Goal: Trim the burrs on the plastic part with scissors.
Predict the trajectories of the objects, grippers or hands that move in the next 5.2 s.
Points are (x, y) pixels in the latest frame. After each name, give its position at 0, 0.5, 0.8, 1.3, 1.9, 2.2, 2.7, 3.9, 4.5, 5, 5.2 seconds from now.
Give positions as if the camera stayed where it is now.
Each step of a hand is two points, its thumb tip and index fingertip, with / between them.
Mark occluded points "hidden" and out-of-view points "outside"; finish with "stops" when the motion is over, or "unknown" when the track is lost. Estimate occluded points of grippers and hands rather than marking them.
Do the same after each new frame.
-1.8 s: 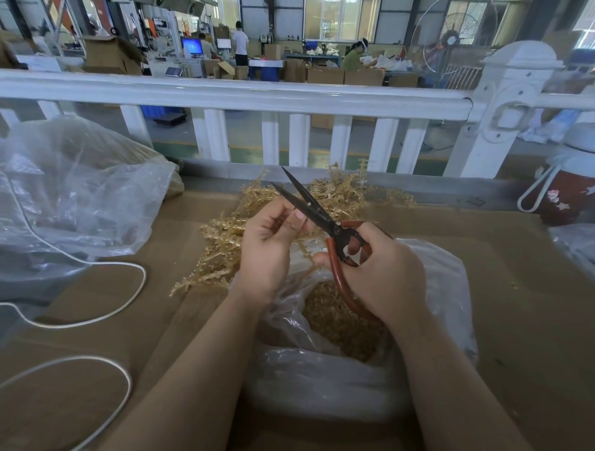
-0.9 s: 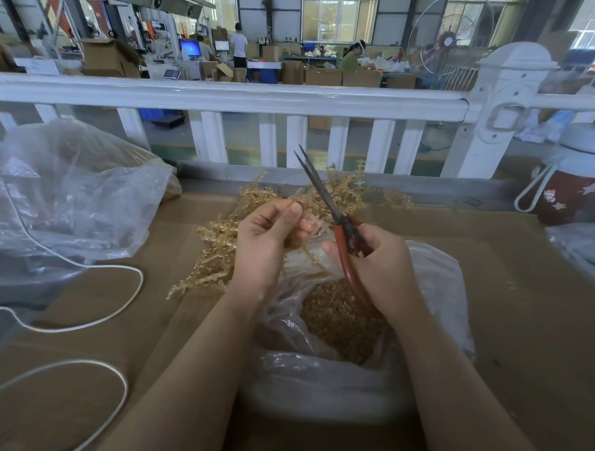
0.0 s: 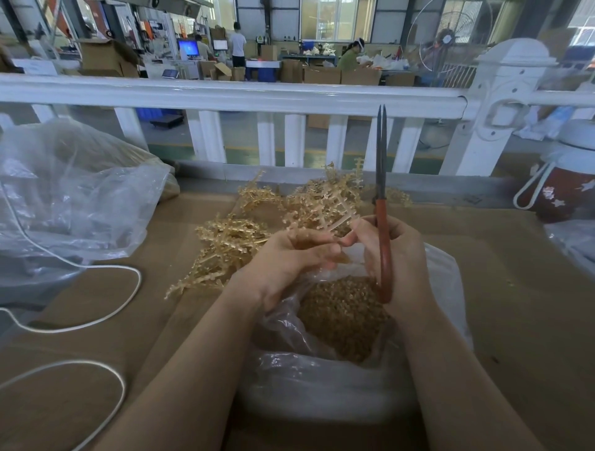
red-handled scissors: (381, 201) (353, 207) (359, 202) (331, 229) (332, 234) (332, 234) (330, 233) (331, 232) (331, 232) (330, 232) (328, 236)
golden plastic sprig: (333, 219) (322, 212) (327, 214) (294, 202) (292, 201) (291, 199) (290, 200) (282, 199) (281, 197) (284, 197) (287, 202)
left hand: (340, 252)/(340, 245) (320, 230)/(324, 235) (321, 230)/(324, 232) (304, 218)/(304, 225) (289, 216)/(299, 222) (288, 214)/(301, 217) (292, 209)/(299, 220) (292, 220)/(297, 220) (293, 214)/(295, 215) (291, 213)/(293, 218) (281, 215)/(285, 217)
right hand: (354, 221)/(351, 233) (325, 238)/(333, 232) (330, 235)/(338, 232) (312, 251)/(336, 242) (308, 263)/(338, 242) (308, 261)/(339, 245) (311, 259)/(342, 251) (311, 257)/(344, 251) (312, 252)/(346, 251) (312, 254)/(340, 247) (307, 256)/(336, 251)

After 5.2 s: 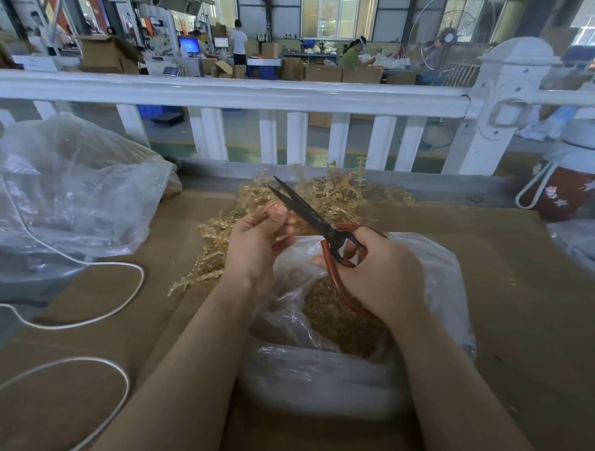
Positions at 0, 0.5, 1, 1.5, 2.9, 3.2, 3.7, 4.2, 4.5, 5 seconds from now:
red-handled scissors: (332, 234) (342, 218) (341, 219) (336, 233) (332, 233) (350, 216) (354, 216) (343, 226) (338, 229) (340, 233)
golden plastic sprig: (290, 200) (309, 220) (313, 223) (298, 223) (292, 219) (314, 222) (314, 223) (307, 224) (298, 226) (302, 230)
left hand: (285, 213)/(288, 215) (325, 237)/(326, 235) (311, 218)/(311, 220) (295, 217)/(296, 221) (280, 214)/(286, 212) (301, 218)/(303, 218) (293, 209)/(298, 210) (284, 206)/(297, 207) (277, 205)/(291, 209) (287, 210)/(300, 214)
right hand: (311, 254)/(339, 249) (327, 234)/(334, 249) (319, 245)/(338, 241) (315, 257)/(343, 245) (311, 255)/(341, 252) (330, 232)/(344, 233) (336, 232)/(345, 232) (334, 243)/(346, 239) (333, 241)/(347, 242) (331, 248)/(350, 247)

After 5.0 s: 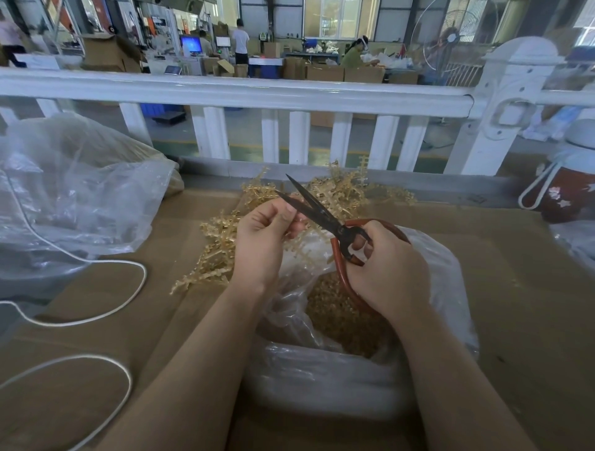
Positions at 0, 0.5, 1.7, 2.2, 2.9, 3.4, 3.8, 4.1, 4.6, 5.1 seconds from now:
red-handled scissors: (342, 232) (339, 233) (339, 230) (341, 227) (359, 217) (355, 212) (387, 199) (383, 200) (332, 233) (342, 225)
golden plastic sprig: (305, 229) (304, 230) (308, 229) (312, 225) (320, 222) (322, 221) (337, 208) (328, 205) (285, 220) (276, 217)
left hand: (289, 209)/(302, 213) (291, 207)/(304, 210) (298, 210)/(311, 217) (288, 206)/(299, 207) (287, 209)/(296, 208) (294, 208)/(303, 209) (339, 237)/(330, 233) (330, 236)/(331, 239) (290, 235)/(302, 228) (284, 238)/(288, 240)
right hand: (334, 247)/(353, 246) (334, 247)/(354, 254) (332, 244)/(351, 246) (335, 238)/(346, 243) (340, 246)/(343, 245) (334, 239)/(336, 241) (356, 225)/(358, 219) (354, 218)/(356, 220) (309, 257)/(335, 244) (318, 246)/(342, 239)

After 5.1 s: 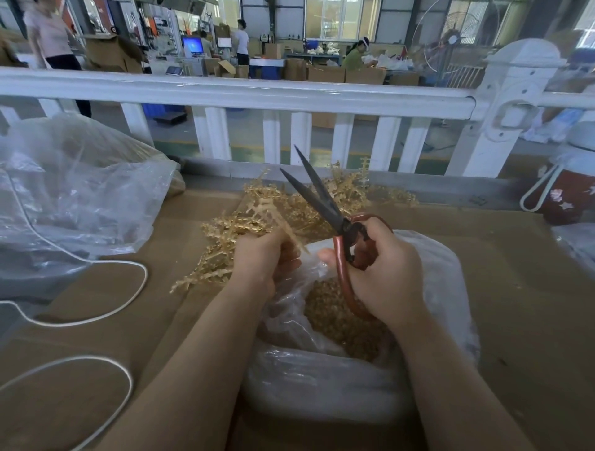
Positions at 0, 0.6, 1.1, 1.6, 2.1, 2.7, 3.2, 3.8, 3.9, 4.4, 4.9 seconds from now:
red-handled scissors: (344, 227) (324, 238) (338, 234) (340, 236) (339, 235) (341, 233) (340, 233) (346, 218) (347, 216) (347, 217) (350, 223)
golden plastic sprig: (277, 219) (284, 221) (288, 208) (290, 196) (289, 196) (293, 195) (296, 197) (327, 210) (330, 212) (328, 210) (321, 201)
left hand: (285, 239)/(289, 241) (305, 231)/(304, 239) (302, 221)/(302, 216) (308, 222)/(308, 214) (305, 221)/(306, 214) (309, 225)/(312, 222) (313, 224)/(311, 218) (332, 239)/(332, 229) (333, 241)/(333, 230) (327, 231)/(328, 234) (312, 218)/(315, 220)
right hand: (320, 247)/(343, 240) (311, 252)/(326, 258) (317, 258)/(344, 247) (317, 256)/(350, 250) (319, 254)/(355, 258) (322, 250)/(352, 253) (324, 250)/(351, 257) (328, 238)/(328, 246) (329, 240)/(329, 249) (332, 241)/(339, 241) (325, 243)/(344, 237)

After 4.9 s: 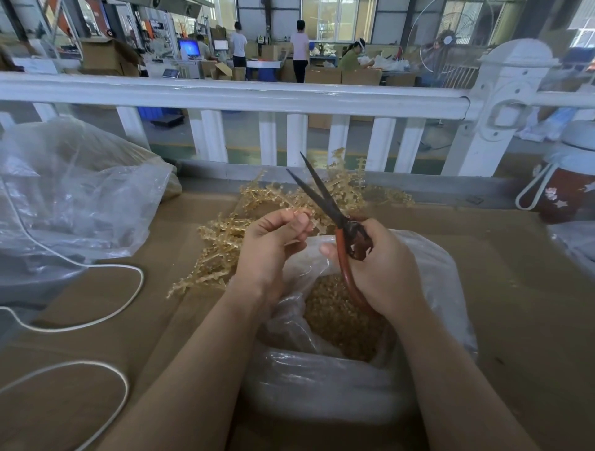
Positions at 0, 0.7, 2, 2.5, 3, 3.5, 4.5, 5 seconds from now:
red-handled scissors: (345, 224) (338, 234) (339, 233) (338, 234) (336, 235) (329, 247) (350, 214) (334, 228)
golden plastic sprig: (316, 203) (312, 197) (313, 196) (313, 197) (312, 197) (296, 205) (315, 212) (301, 212)
left hand: (307, 220)/(310, 222) (296, 221)/(303, 218) (304, 221)/(309, 228) (304, 220)/(311, 230) (299, 219)/(305, 228) (280, 224)/(287, 219) (313, 222)/(313, 226) (301, 221)/(302, 224)
right hand: (320, 245)/(339, 238) (316, 253)/(347, 248) (316, 251)/(349, 248) (316, 250)/(352, 254) (315, 248)/(343, 252) (320, 252)/(341, 267) (332, 232)/(337, 243) (316, 242)/(343, 243)

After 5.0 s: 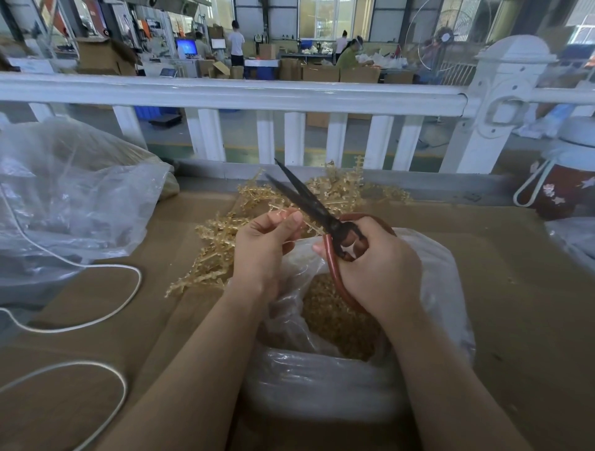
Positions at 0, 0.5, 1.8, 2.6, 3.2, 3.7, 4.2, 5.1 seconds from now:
red-handled scissors: (333, 226) (335, 234) (336, 234) (336, 235) (335, 234) (336, 235) (334, 237) (330, 238)
golden plastic sprig: (299, 210) (298, 215) (301, 216) (303, 221) (301, 220) (302, 221) (301, 224) (299, 224)
left hand: (300, 219)/(300, 222) (297, 219)/(303, 229) (298, 218)/(304, 222) (290, 212)/(296, 214) (292, 216)/(301, 220) (294, 217)/(304, 217) (291, 220)/(304, 217) (284, 212)/(294, 217)
right hand: (315, 240)/(342, 241) (313, 253)/(345, 242) (315, 249)/(345, 249) (315, 250)/(345, 251) (315, 251)/(340, 248) (316, 254)/(344, 254) (310, 255)/(338, 247) (309, 258)/(335, 254)

